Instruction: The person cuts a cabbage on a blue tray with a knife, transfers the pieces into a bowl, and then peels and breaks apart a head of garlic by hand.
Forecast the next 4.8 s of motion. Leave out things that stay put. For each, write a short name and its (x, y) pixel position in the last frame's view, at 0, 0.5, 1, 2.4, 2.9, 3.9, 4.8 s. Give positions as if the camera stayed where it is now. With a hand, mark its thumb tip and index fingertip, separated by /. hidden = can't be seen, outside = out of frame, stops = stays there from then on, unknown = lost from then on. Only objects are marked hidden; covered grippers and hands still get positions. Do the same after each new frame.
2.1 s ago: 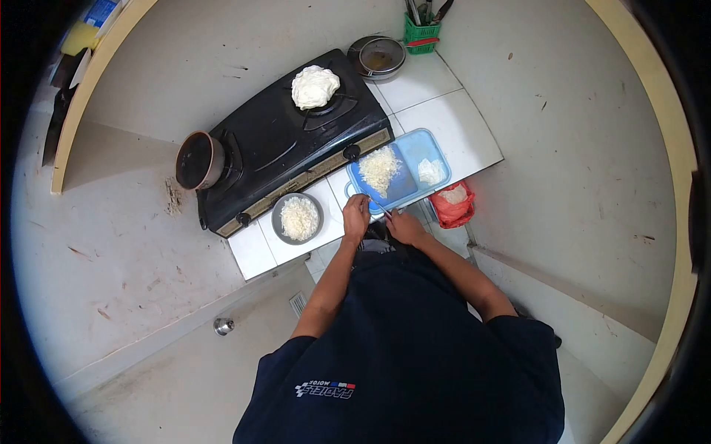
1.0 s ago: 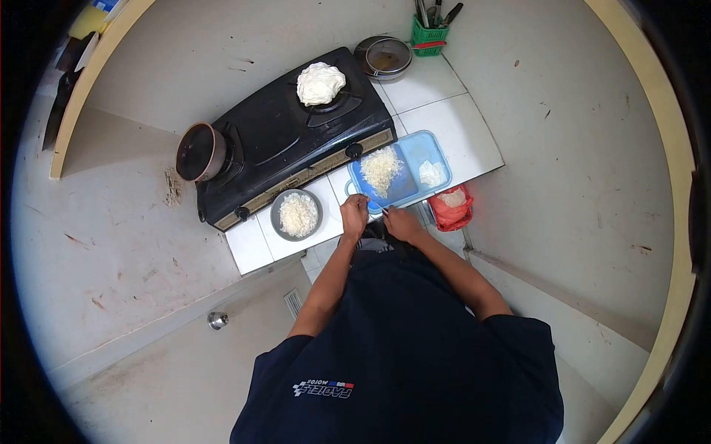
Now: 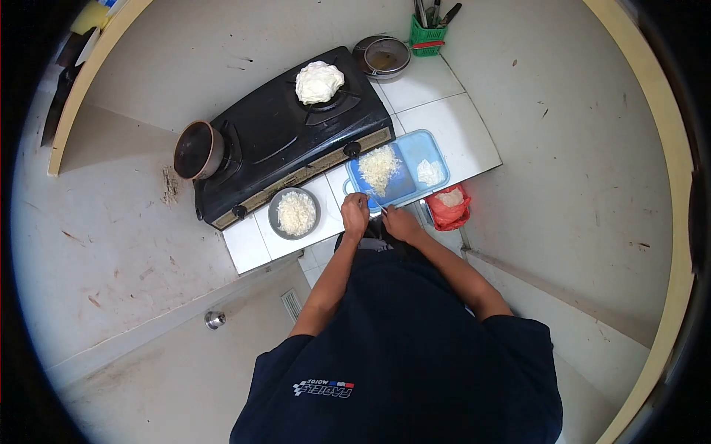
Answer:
red-handled kitchen knife: (379, 205) (382, 206) (381, 207) (379, 206) (381, 205) (384, 209) (408, 189)
left hand: (363, 198)/(365, 197) (363, 198)/(366, 197) (363, 197)/(356, 189) (362, 199)/(364, 195) (362, 196)/(361, 191) (344, 192)/(346, 189) (381, 183)/(365, 172)
right hand: (383, 217)/(391, 214) (386, 217)/(394, 212) (386, 219)/(394, 214) (384, 216)/(392, 213) (386, 216)/(394, 212) (390, 216)/(398, 210) (405, 199)/(408, 206)

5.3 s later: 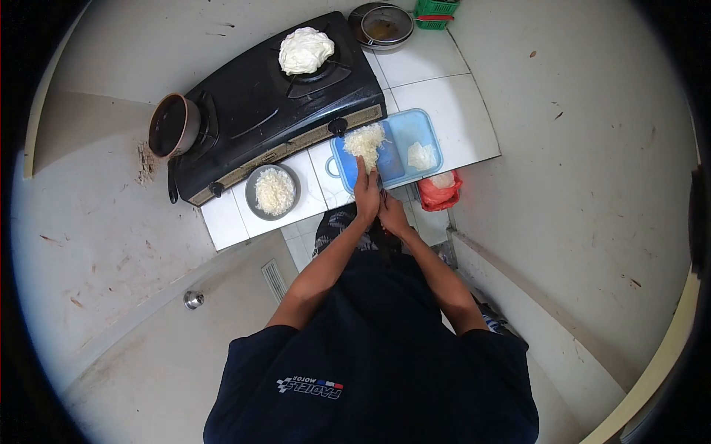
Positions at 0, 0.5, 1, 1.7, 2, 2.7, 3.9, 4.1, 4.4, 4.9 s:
red-handled kitchen knife: (381, 185) (384, 185) (386, 186) (328, 190) (289, 202) (284, 201) (280, 218) (269, 211) (271, 204) (269, 216)
clump of shredded cabbage: (370, 160) (373, 162) (374, 162) (311, 174) (267, 191) (262, 201) hidden hidden hidden hidden
left hand: (372, 168)/(359, 158) (373, 172)/(364, 162) (376, 174)/(365, 161) (310, 186)/(305, 173) (258, 200)/(260, 186) (236, 208)/(248, 195) (232, 205)/(249, 194) (235, 205)/(253, 197) (235, 209)/(246, 197) (260, 214)/(254, 194)
right hand: (378, 193)/(378, 201) (382, 197)/(382, 206) (384, 197)/(386, 209) (329, 205)/(335, 216) (289, 213)/(298, 218) (290, 210)/(304, 204) (289, 226)/(301, 218) (280, 222)/(293, 216) (276, 217)/(290, 223) (274, 218)/(282, 234)

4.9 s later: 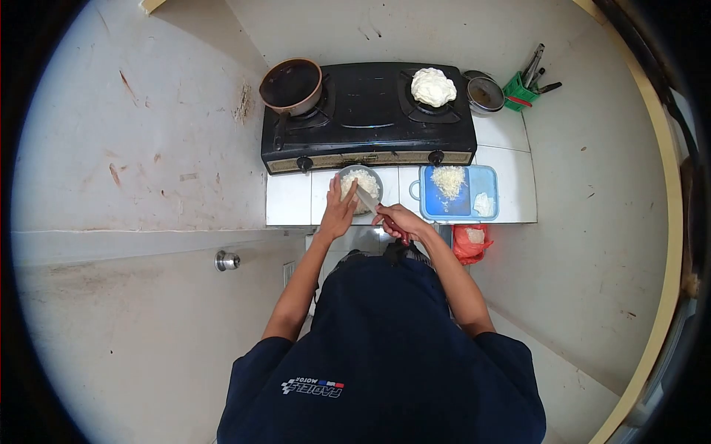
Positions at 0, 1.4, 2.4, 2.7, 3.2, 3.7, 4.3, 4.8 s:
red-handled kitchen knife: (371, 204) (458, 207) (480, 201) (476, 200) (459, 212) (462, 211) (437, 200) (380, 197)
clump of shredded cabbage: hidden hidden hidden (452, 190) (453, 193) (459, 191) (426, 179) (359, 189)
left hand: (356, 200)/(356, 181) (413, 173)/(426, 180) (430, 182)/(432, 181) (438, 190)/(436, 186) (447, 190)/(447, 188) (451, 187)/(453, 186) (412, 179)/(417, 173) (333, 189)/(345, 184)
right hand: (377, 207)/(375, 225) (462, 223)/(465, 224) (481, 212)/(481, 216) (477, 210)/(478, 215) (459, 220)/(458, 224) (463, 220)/(460, 227) (437, 208)/(437, 216) (384, 205)/(392, 207)

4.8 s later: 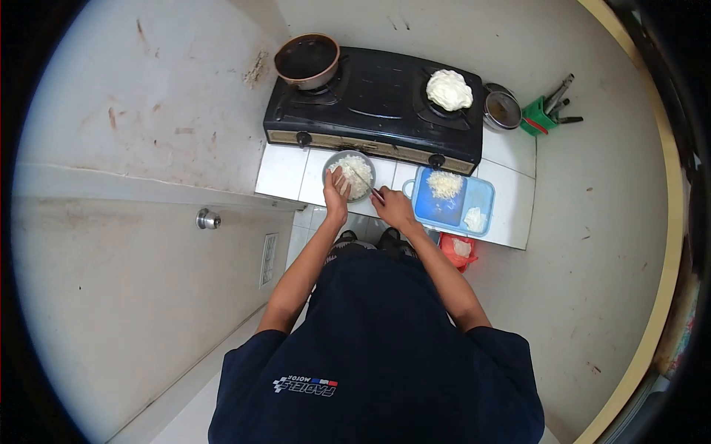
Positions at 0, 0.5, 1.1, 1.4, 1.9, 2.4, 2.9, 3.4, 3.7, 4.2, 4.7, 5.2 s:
red-handled kitchen knife: (370, 188) (369, 180) (437, 209) (461, 218) (454, 217) (463, 220) (463, 224) (442, 220) (444, 220) (452, 221) (418, 198) (360, 185)
clump of shredded cabbage: hidden hidden hidden hidden hidden hidden (445, 198) (445, 198) (446, 200) (455, 200) (413, 174) (347, 174)
left hand: (325, 170)/(338, 167) (316, 162)/(333, 160) (395, 168)/(408, 178) (428, 183)/(431, 190) (437, 190)/(437, 191) (430, 189)/(430, 190) (434, 193)/(432, 191) (444, 201)/(443, 194) (440, 201)/(440, 197) (448, 195)/(451, 196) (401, 180)/(409, 176) (328, 176)/(339, 173)
right hand: (371, 197)/(380, 200) (373, 193)/(376, 202) (436, 222)/(443, 225) (458, 229)/(459, 235) (452, 230)/(453, 237) (463, 230)/(465, 235) (462, 238)/(463, 244) (439, 228)/(433, 235) (440, 229)/(434, 236) (448, 231)/(442, 238) (417, 216)/(414, 223) (361, 202)/(369, 206)

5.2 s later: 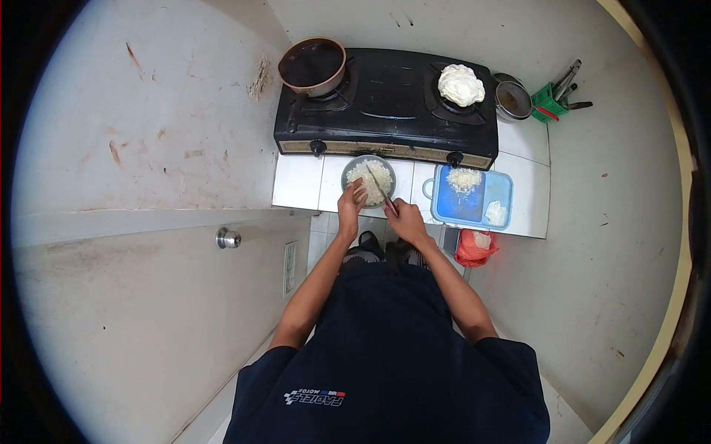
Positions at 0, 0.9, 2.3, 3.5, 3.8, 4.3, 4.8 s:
left hand: (349, 184)/(359, 180) (347, 184)/(354, 180) (359, 185)/(365, 171) (366, 192)/(370, 173) (375, 200)/(378, 178) (371, 191)/(374, 171) (364, 189)/(366, 173)
right hand: (385, 208)/(393, 211) (394, 215)/(402, 211) (399, 208)/(405, 201) (391, 207)/(391, 216) (391, 208)/(391, 216) (395, 212)/(400, 214) (404, 218)/(408, 209)

